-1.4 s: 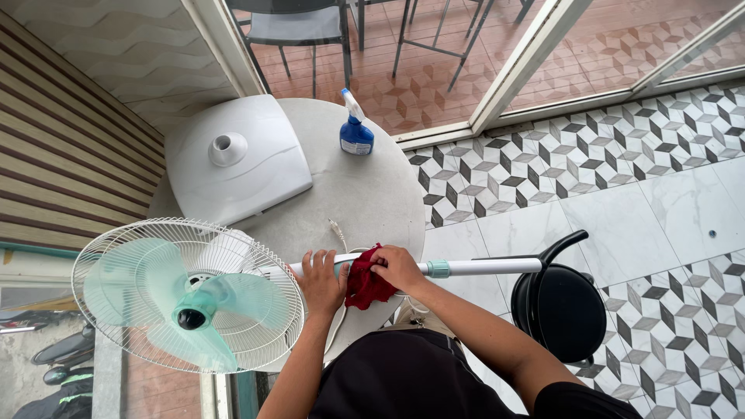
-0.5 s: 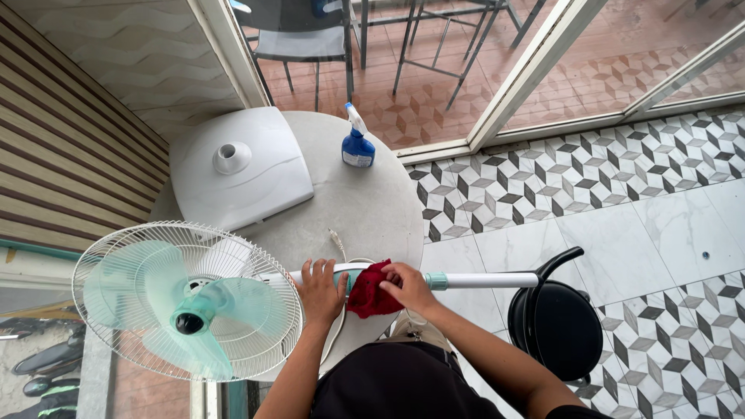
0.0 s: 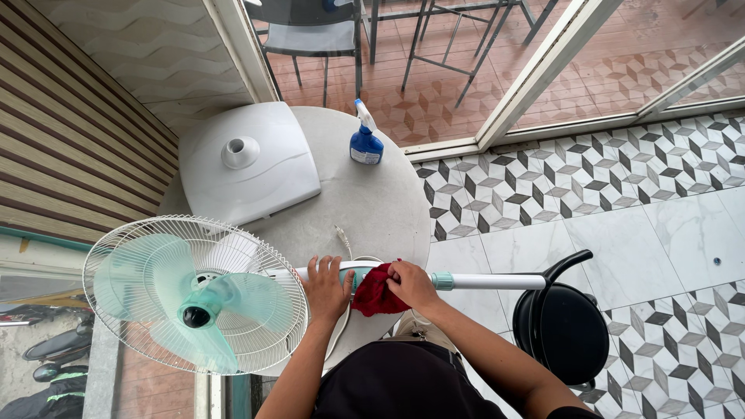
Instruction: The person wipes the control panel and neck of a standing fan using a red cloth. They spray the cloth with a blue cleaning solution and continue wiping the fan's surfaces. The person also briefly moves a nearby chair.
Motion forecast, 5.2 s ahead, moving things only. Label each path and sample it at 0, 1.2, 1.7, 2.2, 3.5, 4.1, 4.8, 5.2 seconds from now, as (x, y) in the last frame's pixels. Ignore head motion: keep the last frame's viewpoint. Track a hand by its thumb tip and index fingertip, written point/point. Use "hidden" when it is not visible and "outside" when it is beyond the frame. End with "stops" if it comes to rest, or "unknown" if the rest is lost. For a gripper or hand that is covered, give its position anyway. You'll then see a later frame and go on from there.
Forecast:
red cloth: (376, 292) (373, 293) (368, 289) (364, 291) (421, 286) (456, 280) (487, 286) (468, 281)
right hand: (389, 281)/(392, 276) (383, 281)/(388, 276) (376, 278)/(379, 271) (363, 278)/(365, 274) (403, 295)/(410, 269) (440, 290)/(440, 266) (471, 289)/(473, 276) (446, 279)/(448, 272)

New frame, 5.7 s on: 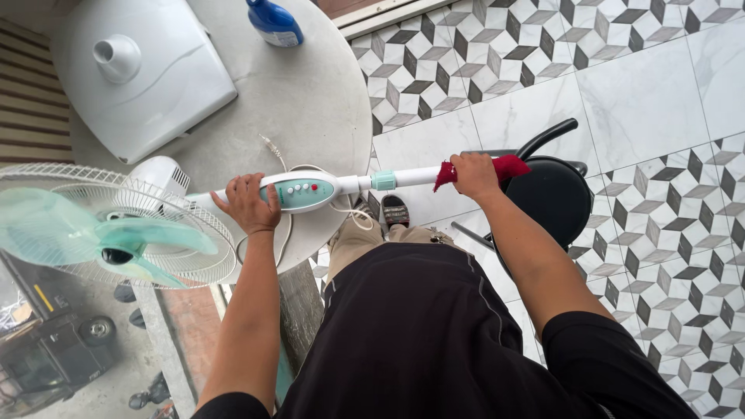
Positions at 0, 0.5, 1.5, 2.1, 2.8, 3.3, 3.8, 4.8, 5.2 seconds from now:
red cloth: (482, 172) (454, 174) (452, 175) (447, 175) (446, 173) (479, 172) (449, 177) (442, 183) (431, 181)
right hand: (457, 178)/(457, 167) (432, 185)/(433, 168) (425, 187)/(434, 169) (420, 185)/(425, 173) (422, 180)/(428, 171) (453, 185)/(457, 174) (426, 193)/(433, 169) (424, 202)/(431, 170) (444, 178)/(440, 172)

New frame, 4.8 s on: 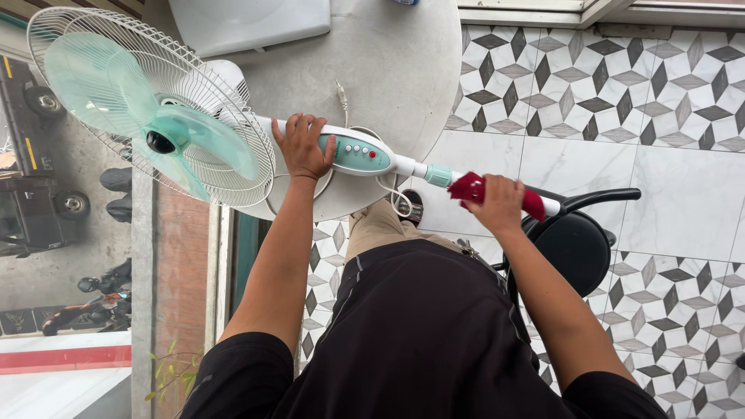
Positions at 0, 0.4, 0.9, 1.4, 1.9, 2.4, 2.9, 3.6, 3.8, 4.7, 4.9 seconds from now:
white and mint standing fan: (254, 130) (257, 127) (248, 128) (249, 126) (245, 129) (243, 125) (241, 122) (251, 128) (244, 129) stops
red cloth: (491, 193) (482, 187) (372, 159) (373, 149) (385, 164) (331, 139) (348, 140) (355, 144) (337, 138) (371, 163) (356, 151)
left hand: (333, 137)/(324, 124) (335, 136)/(327, 123) (330, 136)/(321, 123) (331, 136)/(322, 122) (325, 137)/(319, 122) stops
right hand: (465, 204)/(486, 177) (496, 190)/(494, 182) (369, 185)/(369, 148) (359, 181)/(365, 134) (377, 188)/(389, 147) (324, 170)/(329, 124) (331, 171)/(343, 134) (338, 174)/(351, 144) (324, 171)/(334, 141) (364, 193)/(369, 161) (344, 185)/(351, 151)

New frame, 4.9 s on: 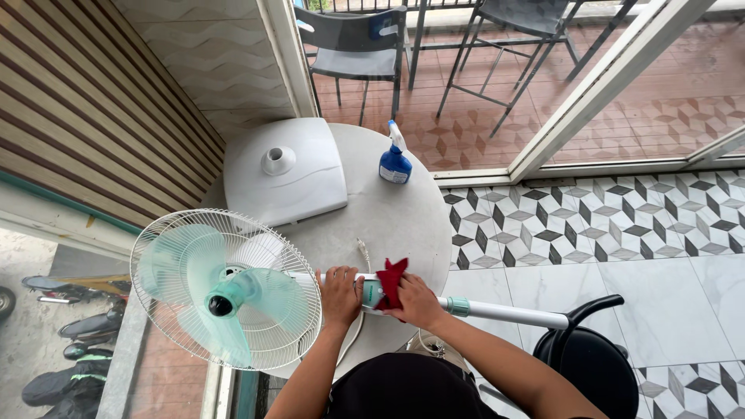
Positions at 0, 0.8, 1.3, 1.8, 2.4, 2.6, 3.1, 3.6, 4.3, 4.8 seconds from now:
red cloth: (391, 283) (385, 282) (407, 292) (374, 279) (372, 299) (360, 302) (369, 307) (383, 310) (389, 309) (376, 308)
right hand: (385, 315)/(387, 283) (378, 315)/(387, 280) (405, 318)/(414, 287) (370, 317)/(380, 276) (379, 310)/(376, 270) (365, 310)/(361, 273) (375, 308)/(376, 270) (390, 315)/(394, 275) (394, 316)/(400, 275) (380, 312)/(381, 271)

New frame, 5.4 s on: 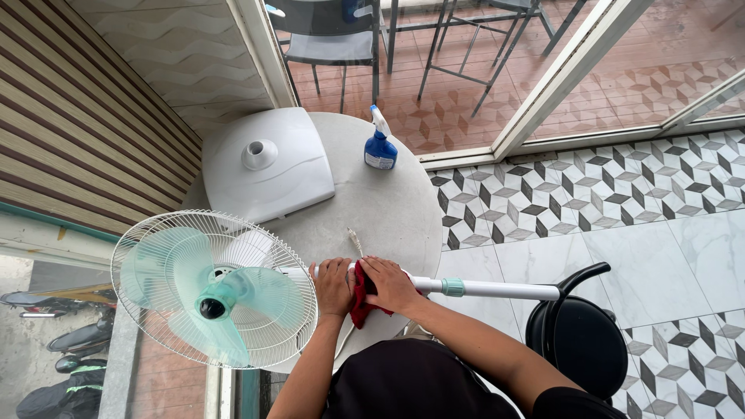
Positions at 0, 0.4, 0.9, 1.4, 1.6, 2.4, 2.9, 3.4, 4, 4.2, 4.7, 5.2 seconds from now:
red cloth: (362, 297) (377, 300) (373, 297) (381, 300) (383, 299) (384, 300) (372, 300) (381, 300) (395, 301) (384, 301) stops
right hand: (366, 298)/(362, 260) (380, 302)/(382, 261) (376, 301)/(374, 261) (389, 305)/(386, 263) (389, 305)/(388, 264) (390, 307)/(389, 263) (379, 306)/(373, 264) (383, 305)/(379, 262) (401, 306)/(399, 264) (387, 305)/(382, 263) (398, 306)/(395, 265) (389, 298)/(383, 262)

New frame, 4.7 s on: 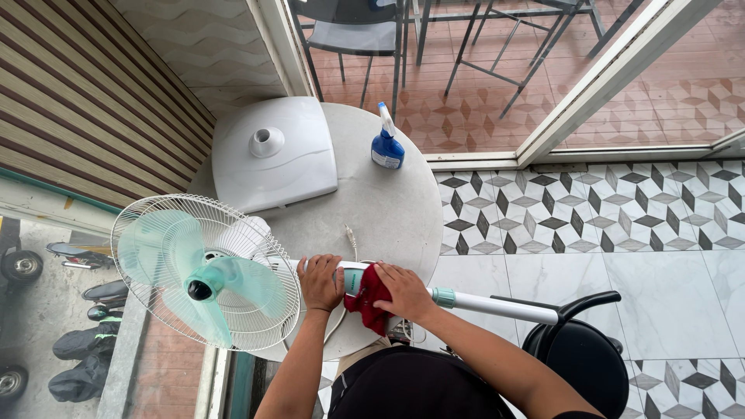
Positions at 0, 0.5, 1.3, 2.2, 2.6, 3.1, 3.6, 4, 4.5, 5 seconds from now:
white and mint standing fan: (274, 267) (280, 270) (284, 270) (288, 271) (287, 269) (288, 270) (289, 268) (289, 268) (294, 261) (290, 260)
red cloth: (370, 300) (367, 303) (407, 262) (376, 231) stops
blue spray bottle: (388, 145) (388, 145) (388, 145) (396, 146) (457, 257) (420, 340) (415, 350) (436, 359) (418, 351) (368, 235)
right hand: (375, 307)/(378, 266) (368, 297)/(367, 261) (415, 253)/(422, 249) (391, 142)/(396, 135) (455, 247)/(464, 233) (406, 342)/(404, 318) (399, 344)/(398, 333) (418, 345)/(416, 319) (401, 341)/(398, 335) (363, 249)/(353, 216)

